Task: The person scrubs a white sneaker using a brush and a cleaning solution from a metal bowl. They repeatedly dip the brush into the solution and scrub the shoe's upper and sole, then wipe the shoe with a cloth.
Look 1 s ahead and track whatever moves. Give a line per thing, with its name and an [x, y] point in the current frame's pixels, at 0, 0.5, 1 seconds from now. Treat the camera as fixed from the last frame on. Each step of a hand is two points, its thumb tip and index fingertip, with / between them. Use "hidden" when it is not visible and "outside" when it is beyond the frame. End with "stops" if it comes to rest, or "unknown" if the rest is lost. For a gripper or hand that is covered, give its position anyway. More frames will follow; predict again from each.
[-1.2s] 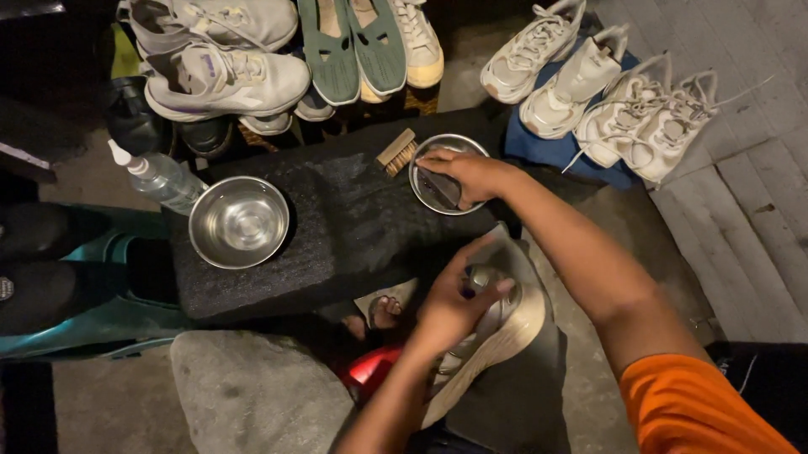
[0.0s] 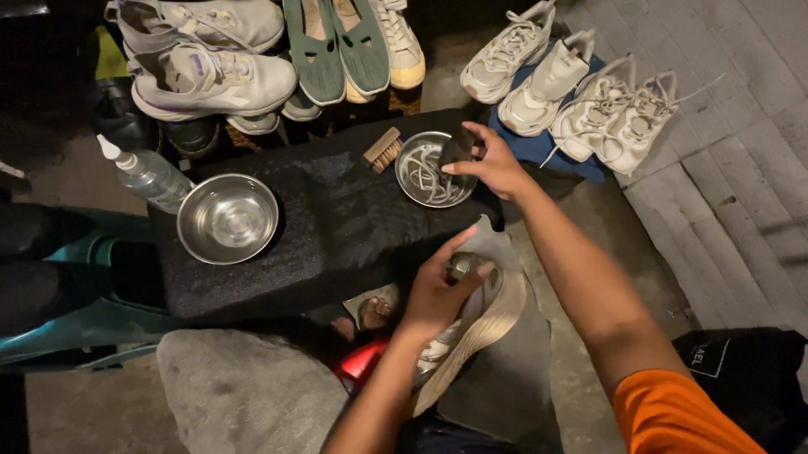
dark scrubbing brush: [458, 149] [447, 149] [445, 165]
left hand: [487, 274]/[473, 235] [486, 275]/[476, 239] [486, 278]/[480, 251]
right hand: [447, 169]/[463, 124] [438, 159]/[454, 125] [436, 148]/[455, 142]

